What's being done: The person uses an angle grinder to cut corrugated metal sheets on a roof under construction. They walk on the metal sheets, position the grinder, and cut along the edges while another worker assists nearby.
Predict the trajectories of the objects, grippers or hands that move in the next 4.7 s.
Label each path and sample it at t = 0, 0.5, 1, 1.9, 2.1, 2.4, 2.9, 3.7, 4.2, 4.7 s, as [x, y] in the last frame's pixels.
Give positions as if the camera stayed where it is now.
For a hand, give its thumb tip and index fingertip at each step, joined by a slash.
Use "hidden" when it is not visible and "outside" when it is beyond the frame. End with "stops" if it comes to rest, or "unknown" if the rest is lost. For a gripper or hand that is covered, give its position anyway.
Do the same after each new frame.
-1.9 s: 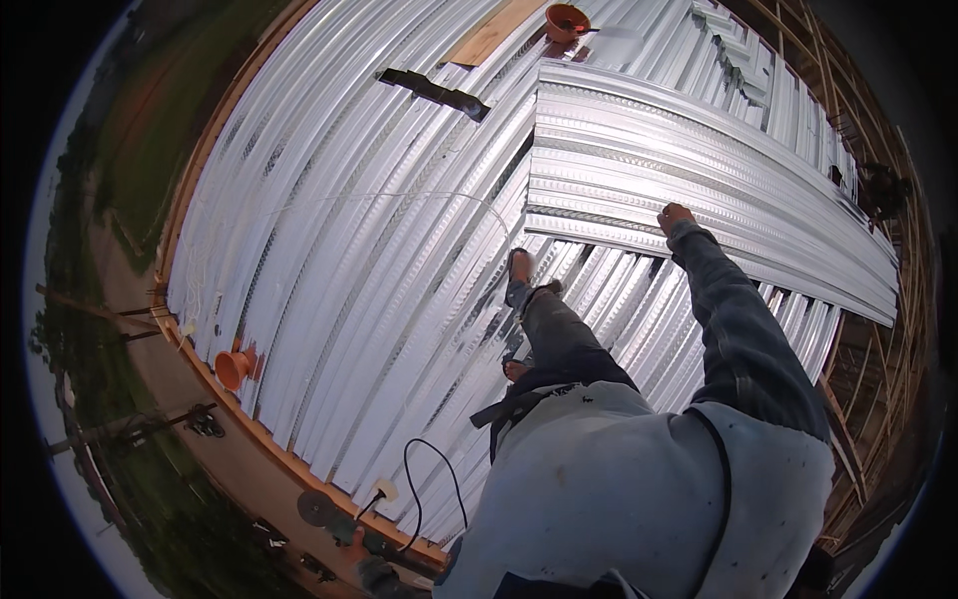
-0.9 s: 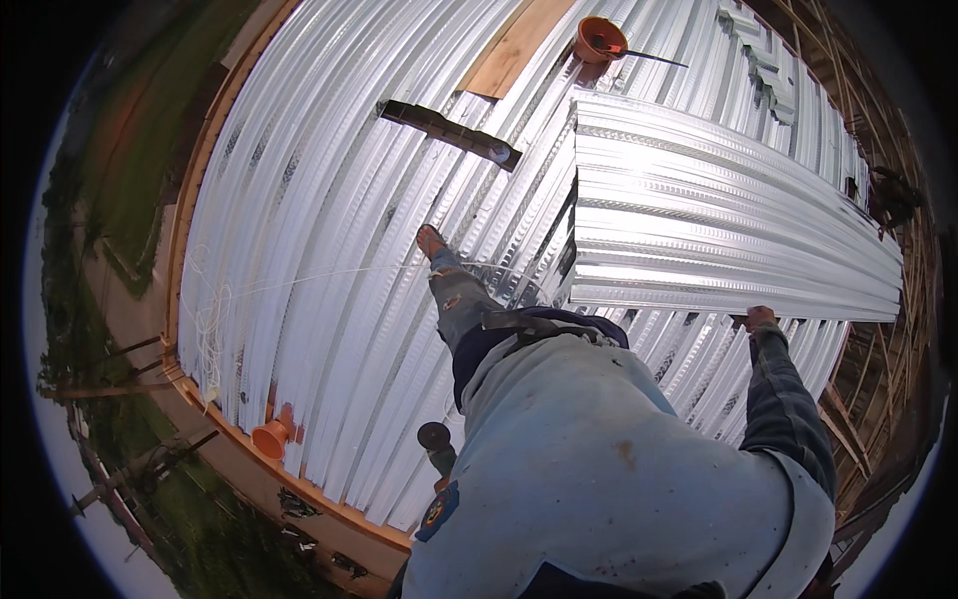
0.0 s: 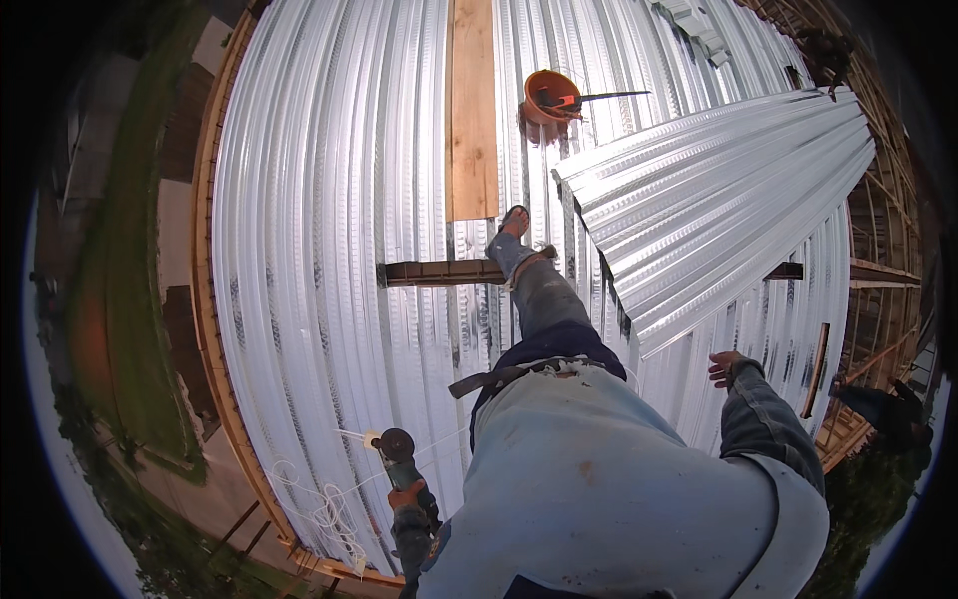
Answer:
teal corded angle grinder: [404, 473] [318, 316] [268, 148] outside outside outside outside outside outside outside
white extension socket with cord: [371, 440] hidden hidden outside outside outside outside outside outside outside
left hand: [420, 480]/[410, 480] [373, 273]/[365, 280] [272, 155]/[272, 167] outside outside outside outside outside outside outside
right hand: [711, 356]/[712, 361] outside outside [757, 31]/[786, 40] outside/[768, 3] outside outside outside outside/[706, 7] outside/[683, 2]

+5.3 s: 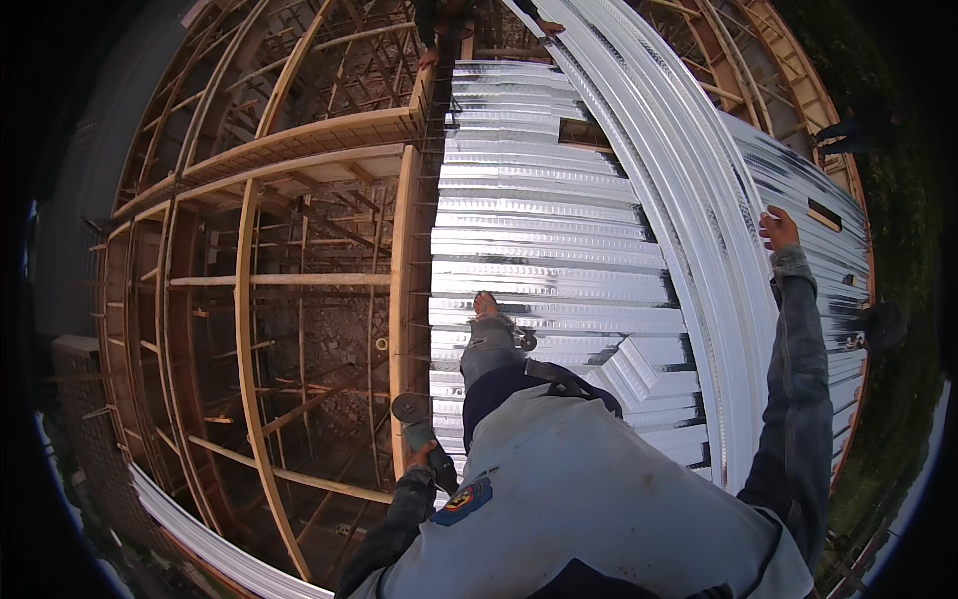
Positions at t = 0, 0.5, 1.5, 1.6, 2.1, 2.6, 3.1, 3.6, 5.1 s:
teal corded angle grinder: [421, 437] [392, 399] [375, 144] [361, 135] [506, 37] [643, 59] [568, 87] [525, 103] [643, 107]
white extension socket with cord: [369, 419] [371, 333] hidden hidden [464, 439] hidden hidden hidden hidden
left hand: [430, 443]/[429, 447] [399, 396]/[392, 408] [378, 141]/[378, 162] [359, 159]/[356, 176] [492, 452]/[506, 449] [450, 385]/[454, 392] [435, 351]/[434, 357] [477, 366]/[477, 370] [386, 337]/[387, 345]
right hand: [763, 214]/[766, 207] [660, 248]/[661, 257] [401, 163]/[392, 173] [395, 158]/[377, 170] [513, 18]/[487, 38] [652, 49]/[624, 49] [538, 92]/[563, 85] [546, 116]/[535, 94] [648, 126]/[662, 119]

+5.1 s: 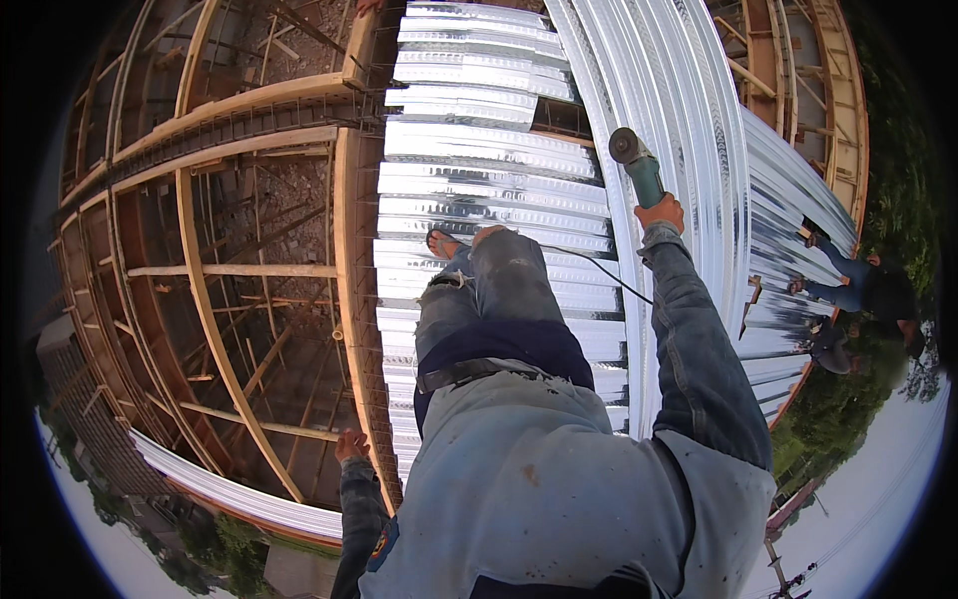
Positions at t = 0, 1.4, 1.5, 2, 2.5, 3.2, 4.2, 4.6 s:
teal corded angle grinder: [645, 177] [421, 149] [422, 150] [448, 92] [448, 76] [440, 71] stops
left hand: [348, 430]/[349, 429] [434, 142]/[435, 141] [431, 144]/[430, 143] [440, 132]/[430, 124] [334, 221]/[333, 226] [323, 201]/[321, 206] [324, 196]/[324, 199] [324, 194]/[324, 199]
right hand: [640, 212]/[663, 200] [456, 157]/[454, 136] [463, 163]/[461, 150] [471, 130]/[470, 115] [480, 89]/[464, 66] stops

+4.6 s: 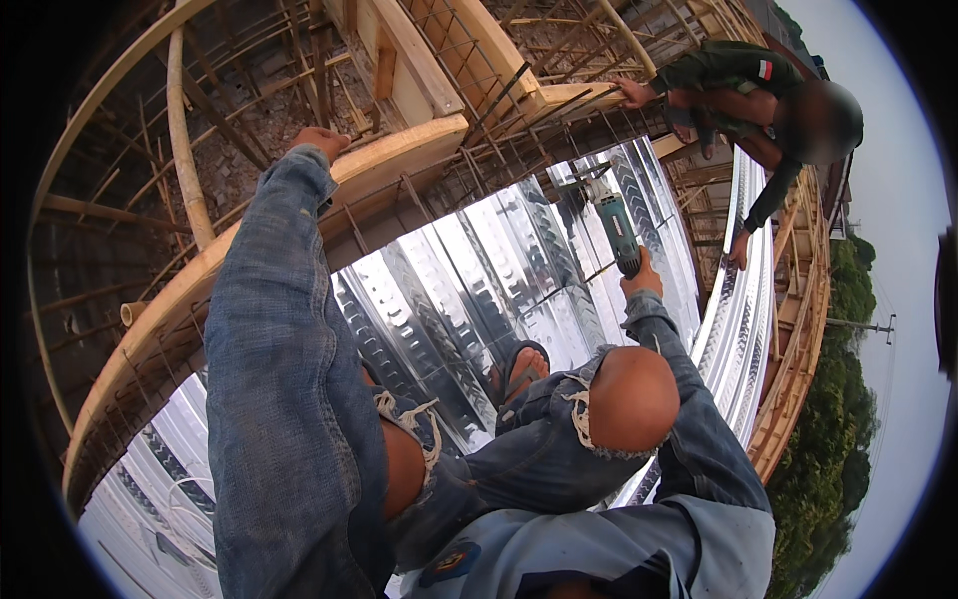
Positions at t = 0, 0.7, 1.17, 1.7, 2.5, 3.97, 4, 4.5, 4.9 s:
teal corded angle grinder: [614, 225] [623, 232] [617, 226] [624, 232] [624, 227] [639, 231] [637, 227] [623, 211] [617, 205]
left hand: [344, 136]/[332, 143] [347, 129]/[338, 138] [340, 134]/[331, 142] [330, 134]/[322, 143] [339, 135]/[328, 142] [229, 194]/[229, 171] [227, 210]/[227, 181] [255, 235]/[246, 221] [262, 233]/[252, 219]
right hand: [627, 280]/[641, 246] [630, 286]/[648, 252] [631, 281]/[645, 246] [633, 286]/[652, 249] [635, 277]/[651, 242] [660, 281]/[655, 260] [659, 278]/[652, 257] [647, 259]/[639, 237] [643, 251]/[636, 231]

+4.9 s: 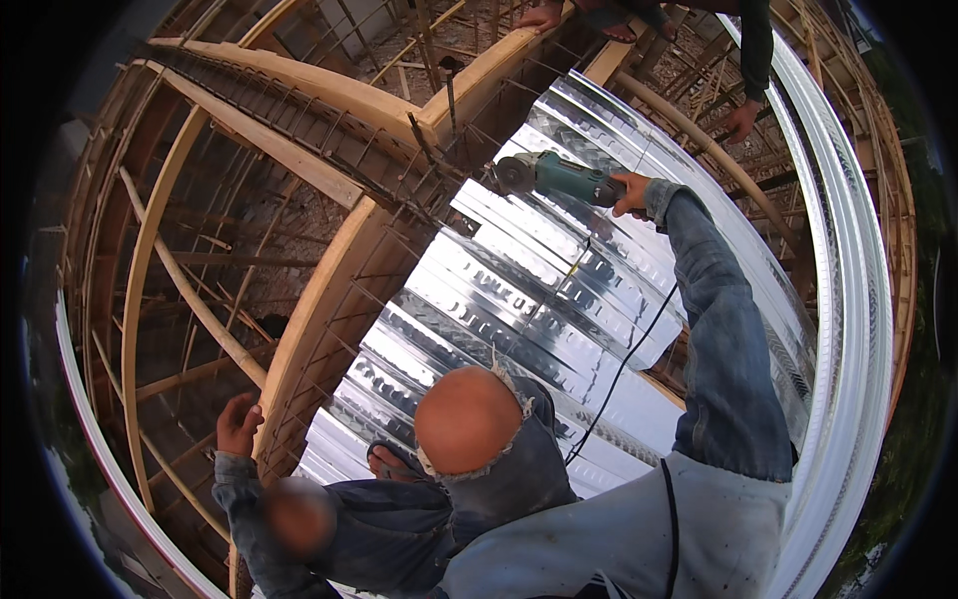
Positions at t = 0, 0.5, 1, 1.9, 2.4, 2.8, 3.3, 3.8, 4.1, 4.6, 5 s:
teal corded angle grinder: [563, 178] [565, 180] [562, 177] [570, 182] [571, 183] [615, 211] [569, 261] [538, 256] [540, 252] stops
left hand: [254, 409]/[250, 397] [262, 406]/[257, 394] [263, 408]/[256, 395] [261, 407]/[257, 394] [263, 407]/[257, 394] [278, 418]/[265, 396] [345, 550]/[314, 519] outside outside outside/[400, 592] outside/[397, 595]
right hand: [618, 215]/[603, 192] [620, 216]/[605, 190] [618, 214]/[604, 186] [628, 217]/[613, 189] [627, 221]/[613, 193] [640, 263]/[640, 248] [546, 305]/[555, 307] [508, 290]/[519, 291] [510, 287]/[525, 291] [506, 281]/[534, 292] [512, 285]/[538, 289]

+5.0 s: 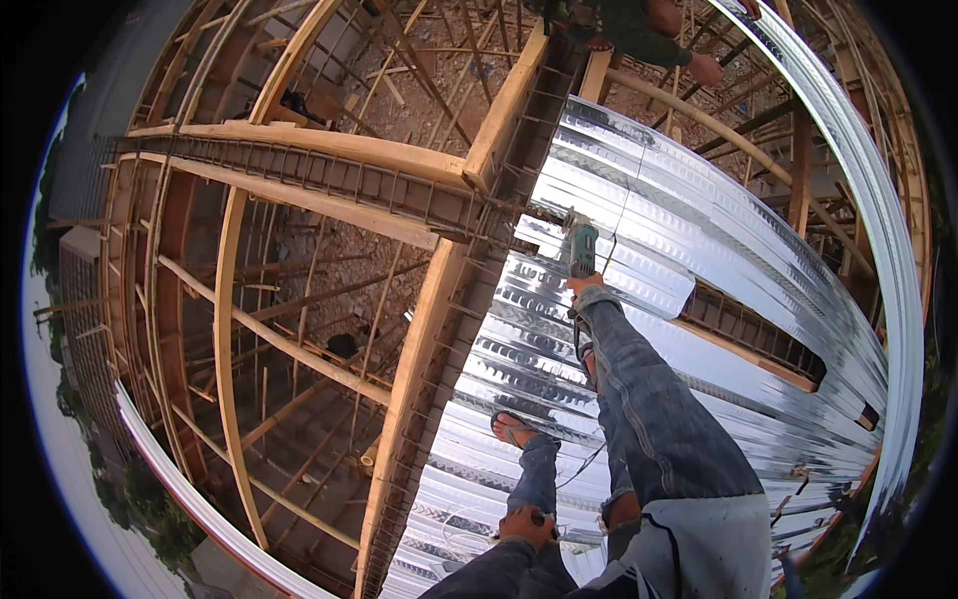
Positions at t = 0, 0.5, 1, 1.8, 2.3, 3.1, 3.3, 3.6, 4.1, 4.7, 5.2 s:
teal corded angle grinder: [581, 250] [593, 327] [563, 399] [565, 303] [569, 291] [569, 270] [570, 278] [568, 279] [565, 282] [556, 296] [536, 297]
left hand: [551, 518]/[538, 514] [556, 519]/[544, 515] [564, 526]/[554, 520] [595, 303]/[588, 307] [598, 303]/[592, 300] [597, 288]/[594, 283] [596, 294]/[594, 290] [594, 296]/[593, 291] [595, 296]/[592, 292] [584, 316]/[579, 301] [562, 305]/[553, 298]
right hand: [568, 281]/[586, 279] [603, 358]/[597, 368] [573, 433]/[577, 432] [601, 339]/[599, 304] [605, 325]/[611, 301] [602, 313]/[609, 293] [601, 317]/[610, 296] [601, 318]/[608, 296] [599, 319]/[605, 298] [584, 334]/[586, 303] [569, 333]/[572, 302]

